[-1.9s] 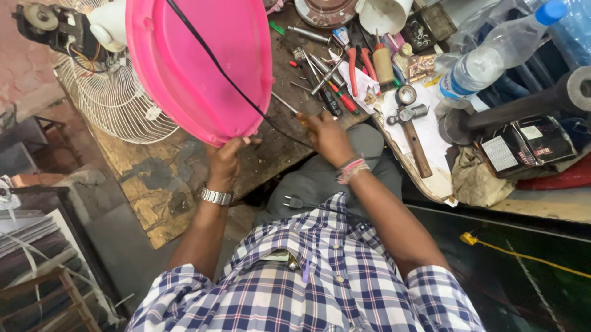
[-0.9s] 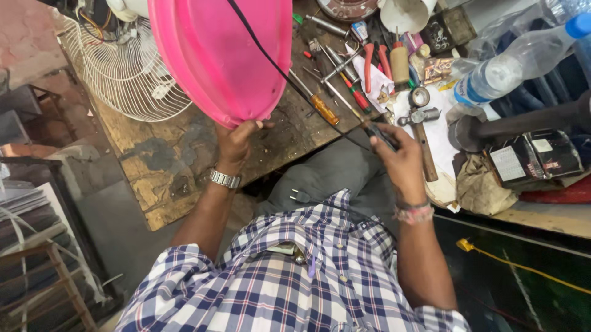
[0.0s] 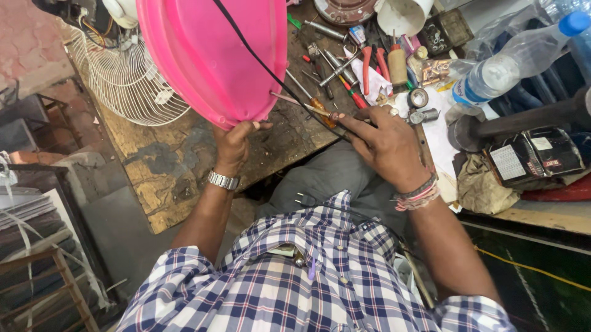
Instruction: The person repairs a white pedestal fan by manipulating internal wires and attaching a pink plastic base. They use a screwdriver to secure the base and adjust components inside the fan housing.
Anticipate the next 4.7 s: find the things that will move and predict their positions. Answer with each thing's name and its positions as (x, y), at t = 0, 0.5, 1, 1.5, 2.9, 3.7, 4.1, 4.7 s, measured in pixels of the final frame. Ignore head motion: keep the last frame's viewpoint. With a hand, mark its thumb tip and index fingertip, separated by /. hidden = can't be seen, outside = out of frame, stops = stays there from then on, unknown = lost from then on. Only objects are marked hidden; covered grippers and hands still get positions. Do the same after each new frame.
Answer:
white pedestal fan with pink base: (203, 51) (202, 47) (210, 49) (209, 50) (222, 35) (230, 48) (247, 49) (266, 54)
black-handled screwdriver: (331, 116) (331, 116) (332, 113) (330, 116) (337, 119) (375, 116) (338, 93) (338, 93)
left hand: (252, 122)/(250, 103) (252, 122)/(251, 103) (255, 127)/(256, 110) (256, 130)/(257, 113) (259, 130)/(260, 116) (263, 130)/(262, 117) (273, 130)/(270, 118) (270, 141)/(269, 108)
right hand: (349, 140)/(344, 117) (337, 126)/(337, 115) (340, 122)/(345, 110) (339, 132)/(342, 118) (344, 117)/(342, 122) (380, 128)/(385, 121) (363, 117)/(365, 100) (276, 143)/(288, 127)

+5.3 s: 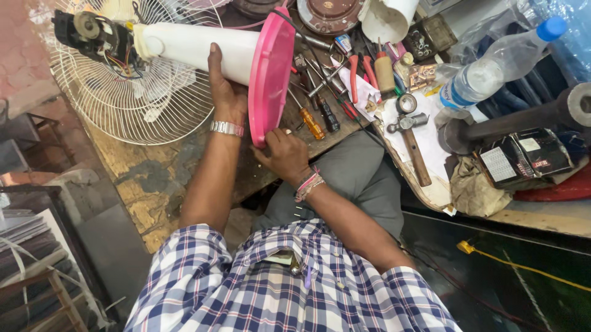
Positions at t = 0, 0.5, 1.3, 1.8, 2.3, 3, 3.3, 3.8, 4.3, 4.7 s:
black-handled screwdriver: (321, 103) (321, 103) (321, 103) (329, 93) (325, 96) stops
left hand: (212, 47)/(231, 41) (207, 52)/(228, 42) (275, 132)/(260, 126) (274, 133)/(260, 129) (277, 141)/(259, 132) (280, 144)/(262, 133) (281, 144)/(263, 133) (281, 145)/(265, 135) (281, 146)/(264, 137) (280, 145)/(260, 132)
right hand: (254, 149)/(268, 143) (264, 151)/(274, 144) (335, 126)/(343, 121) (334, 117)/(334, 109) (318, 112)/(323, 110) (299, 88)/(299, 85) (298, 86)/(298, 85) (320, 105)/(320, 96) (320, 108)/(322, 101) (326, 106)/(327, 98)

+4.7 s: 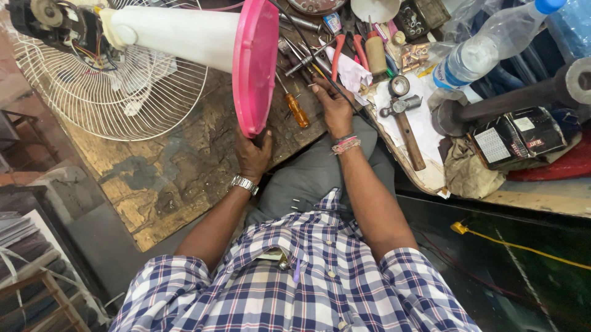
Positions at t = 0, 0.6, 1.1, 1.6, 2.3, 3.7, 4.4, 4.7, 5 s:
left hand: (269, 132)/(248, 119) (266, 130)/(250, 123) (261, 129)/(252, 125) (260, 129)/(252, 125) (260, 130)/(252, 124) (260, 130)/(252, 126) (260, 130)/(251, 124) (261, 126)/(247, 122) (256, 125)/(247, 126)
right hand: (315, 88)/(316, 80) (285, 116)/(286, 109) (263, 128)/(262, 122) (261, 126)/(261, 120) (260, 125)/(260, 119) (259, 124)/(260, 119) (265, 126)/(264, 120) (291, 110)/(293, 105) (310, 102)/(311, 92)

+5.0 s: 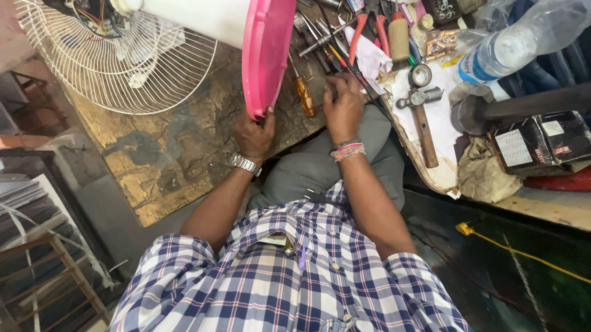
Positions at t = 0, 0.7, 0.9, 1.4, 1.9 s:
black-handled screwdriver: (332, 66) (344, 87) (359, 118) (328, 139) (322, 137)
right hand: (328, 89)/(331, 79) (363, 105)/(366, 94) (387, 139)/(385, 130) (353, 152)/(356, 144) (343, 150)/(347, 141)

